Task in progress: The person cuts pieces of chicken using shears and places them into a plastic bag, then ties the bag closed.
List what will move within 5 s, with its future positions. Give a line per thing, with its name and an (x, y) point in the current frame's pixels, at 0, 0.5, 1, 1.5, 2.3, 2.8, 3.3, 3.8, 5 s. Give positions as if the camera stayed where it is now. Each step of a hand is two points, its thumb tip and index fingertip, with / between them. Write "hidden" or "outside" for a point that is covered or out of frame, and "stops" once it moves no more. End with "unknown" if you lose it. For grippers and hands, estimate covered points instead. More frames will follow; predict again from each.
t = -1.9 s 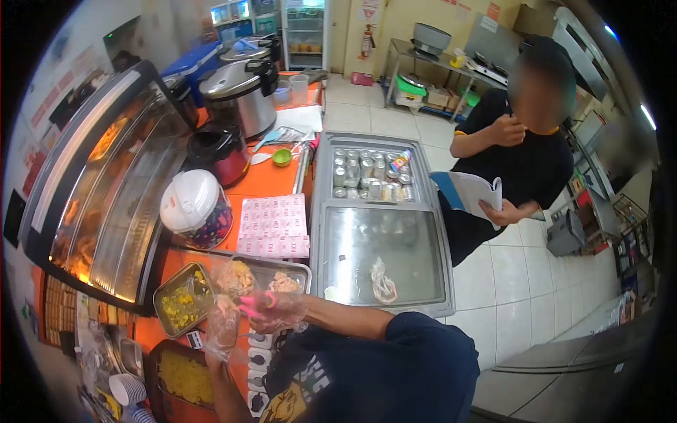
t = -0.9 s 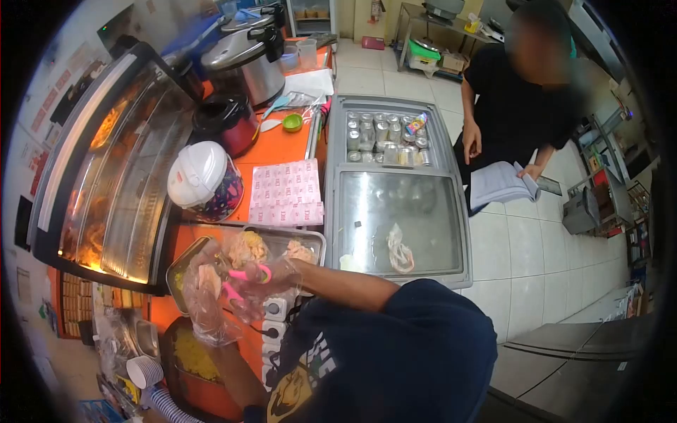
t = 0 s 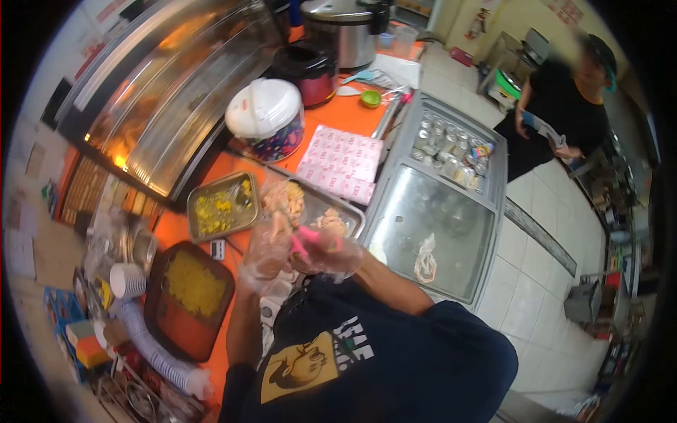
pink-handled kitchen shears: (299, 236) (296, 237) (315, 240) (371, 201) (336, 207) (302, 202) (317, 199) (328, 186) (349, 189)
piece of raw chicken skin: (279, 223) (277, 230) (289, 231) (311, 246) hidden hidden hidden hidden hidden
piece of raw chicken skin: hidden hidden hidden hidden (325, 209) (291, 193) (307, 232) (309, 219) (290, 212)
left hand: (288, 230)/(289, 237) (281, 241)/(282, 238) (299, 245)/(295, 248) (309, 256)/(305, 256) (320, 205)/(322, 195) (287, 210)/(290, 204) (316, 239)/(315, 223) (292, 218)/(297, 209) (252, 202)/(261, 199)
right hand: (323, 243)/(307, 259) (318, 243)/(315, 262) (333, 246)/(316, 262) (361, 220)/(360, 228) (322, 218)/(331, 201) (302, 219)/(300, 197) (311, 206)/(315, 195) (320, 195)/(325, 185) (330, 198)/(342, 191)

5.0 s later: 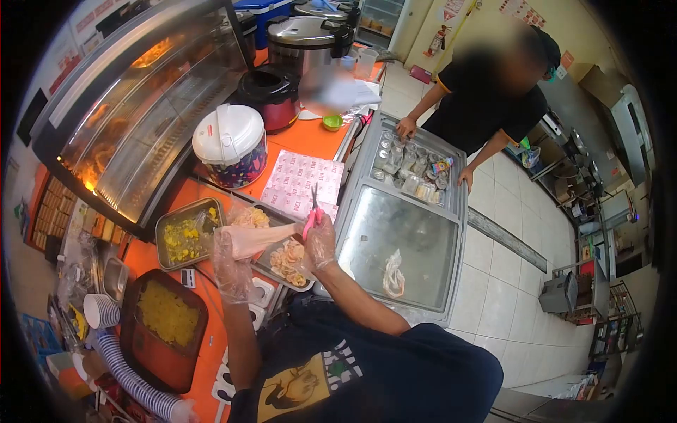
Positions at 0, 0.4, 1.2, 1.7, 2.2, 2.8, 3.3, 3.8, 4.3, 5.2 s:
pink-handled kitchen shears: (314, 213) (271, 239) (273, 233) (290, 229) (272, 254) (270, 257) (276, 261) (283, 266) (271, 271) (287, 262)
piece of raw chicken skin: (259, 238) (259, 247) (265, 248) (250, 241) (268, 230) (256, 238) (260, 240) (263, 258) (252, 258) (271, 256)
left hand: (224, 230)/(232, 226) (257, 242)/(258, 244) (275, 259)/(268, 224) (251, 248)/(255, 239) (248, 233)/(254, 238) (261, 250)/(259, 237) (269, 258)/(267, 240) (267, 272)/(264, 269) (260, 271)/(262, 261) (282, 264)/(281, 261)
right hand: (297, 222)/(307, 215) (266, 250)/(263, 233) (275, 248)/(267, 229) (281, 245)/(294, 220) (295, 255)/(251, 278) (309, 256)/(271, 283) (303, 258)/(283, 282) (301, 264)/(291, 282) (283, 274)/(273, 292) (305, 294)/(293, 285)

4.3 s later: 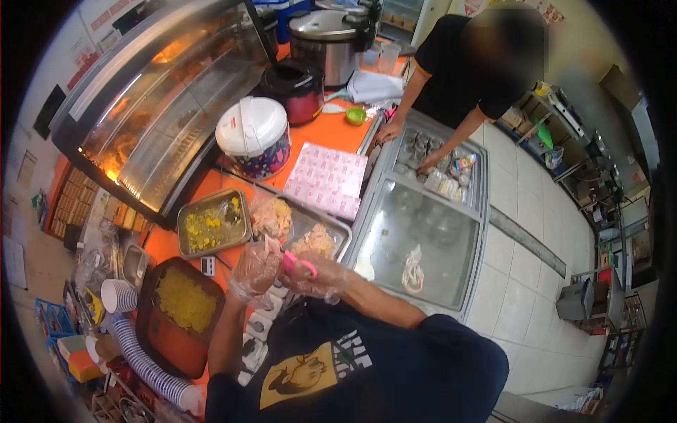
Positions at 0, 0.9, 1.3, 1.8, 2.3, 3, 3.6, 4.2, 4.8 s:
pink-handled kitchen shears: (289, 259) (305, 250) (328, 221) (318, 209) (321, 199) (304, 212) (303, 213) (324, 196) (291, 250)
piece of raw chicken skin: (271, 246) (291, 247) hidden hidden hidden hidden hidden hidden hidden
piece of raw chicken skin: hidden hidden (310, 237) (304, 225) (297, 225) (303, 235) (292, 230) (298, 234) (300, 225)
left hand: (278, 260)/(281, 249) (302, 255)/(301, 252) (304, 233)/(304, 224) (297, 230)/(296, 222) (277, 223)/(280, 222) (303, 237)/(305, 230) (282, 220)/(287, 217) (292, 239)/(286, 250) (287, 232)/(287, 215)
right hand: (300, 263)/(290, 280) (321, 283)/(310, 274) (317, 232)/(324, 225) (310, 215)/(314, 208) (312, 208)/(317, 201) (306, 226)/(303, 210) (293, 223)/(295, 214) (311, 202)/(317, 199) (319, 257)/(280, 273)

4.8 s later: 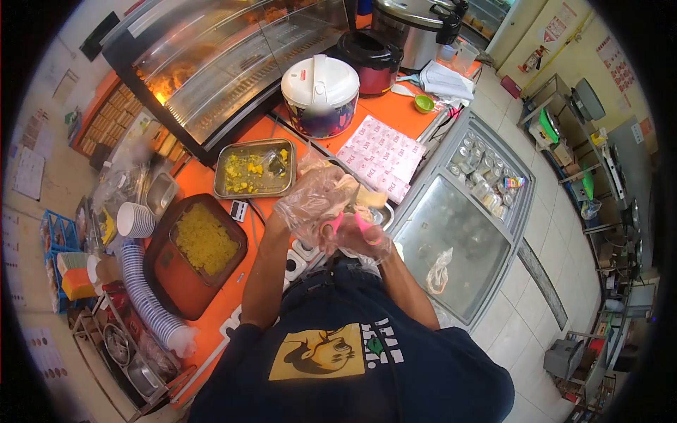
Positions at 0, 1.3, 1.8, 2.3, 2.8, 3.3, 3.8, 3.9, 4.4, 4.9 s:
pink-handled kitchen shears: (348, 216) (373, 221) (369, 233) (367, 230) (419, 205) (450, 207) (456, 205) (456, 205) (428, 189) (343, 159)
piece of raw chicken skin: (362, 194) (359, 204) (353, 217) (348, 217) (351, 225) (354, 220) hidden hidden hidden hidden
yellowish piece of raw chicken skin: hidden hidden hidden hidden hidden hidden hidden hidden (310, 168) (329, 154)
left hand: (348, 197)/(350, 180) (359, 225)/(362, 214) (352, 240)/(347, 235) (354, 238)/(347, 233) (354, 231)/(352, 224) (346, 216)/(352, 208) (320, 182)/(315, 176) (319, 182)/(316, 176) (299, 153)/(300, 156) (313, 144)/(335, 138)
right hand: (378, 231)/(328, 237) (409, 224)/(363, 240) (400, 237)/(363, 253) (396, 240)/(360, 248) (442, 211)/(411, 235) (464, 215)/(440, 235) (468, 217)/(442, 232) (467, 216)/(443, 232) (440, 200)/(415, 216) (324, 170)/(338, 152)

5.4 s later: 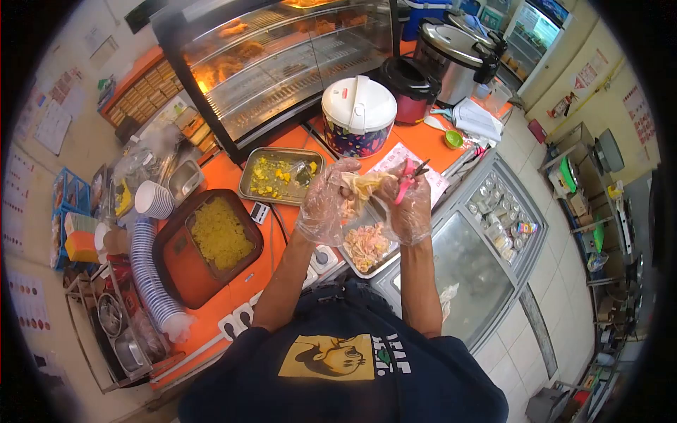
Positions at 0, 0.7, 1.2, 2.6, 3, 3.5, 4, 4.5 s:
pink-handled kitchen shears: (408, 177) (381, 192) (332, 188) (262, 208) (279, 214) (303, 178) (257, 244) (284, 231)
yellowish piece of raw chicken skin: (363, 185) (350, 209) (320, 217) (235, 210) (266, 224) (259, 234) (239, 220) (256, 214)
left hand: (336, 168)/(356, 165) (354, 212)/(357, 199) (312, 213)/(313, 203) (229, 222)/(221, 214) (252, 226)/(252, 210) (248, 231)/(254, 233) (230, 219)/(240, 222) (257, 227)/(254, 208)
right hand: (384, 179)/(397, 173) (375, 181)/(380, 184) (320, 190)/(325, 188) (259, 225)/(254, 199) (269, 231)/(270, 203) (296, 195)/(306, 178) (288, 246)/(249, 256) (295, 223)/(263, 240)

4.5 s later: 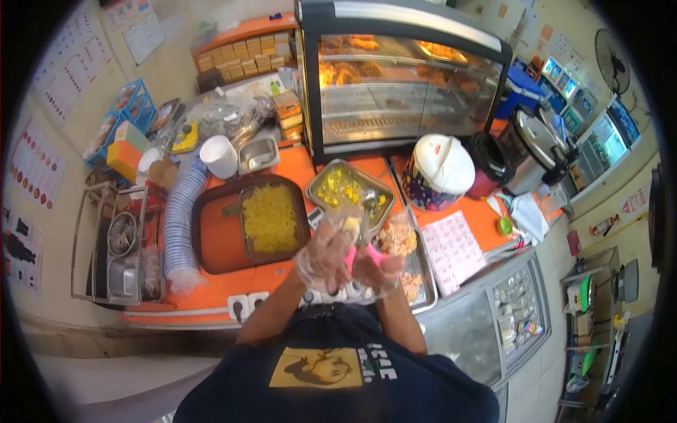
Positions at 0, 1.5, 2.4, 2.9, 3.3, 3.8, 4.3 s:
pink-handled kitchen shears: (361, 249) (377, 263) (378, 242) (378, 250) (375, 252) (367, 250) (379, 257)
yellowish piece of raw chicken skin: (352, 224) (369, 249) (372, 218) (366, 234) (361, 235) (353, 232) (367, 243)
left hand: (349, 236)/(352, 218) (363, 267)/(370, 253) (372, 230)/(381, 210) (367, 245)/(359, 249) (359, 248)/(353, 251) (355, 248)/(350, 247) (367, 253)/(358, 264)
right hand: (375, 246)/(335, 248) (403, 278)/(366, 290) (403, 250)/(351, 242) (411, 263)/(360, 274) (389, 260)/(364, 277) (389, 268)/(365, 272) (403, 278)/(364, 277)

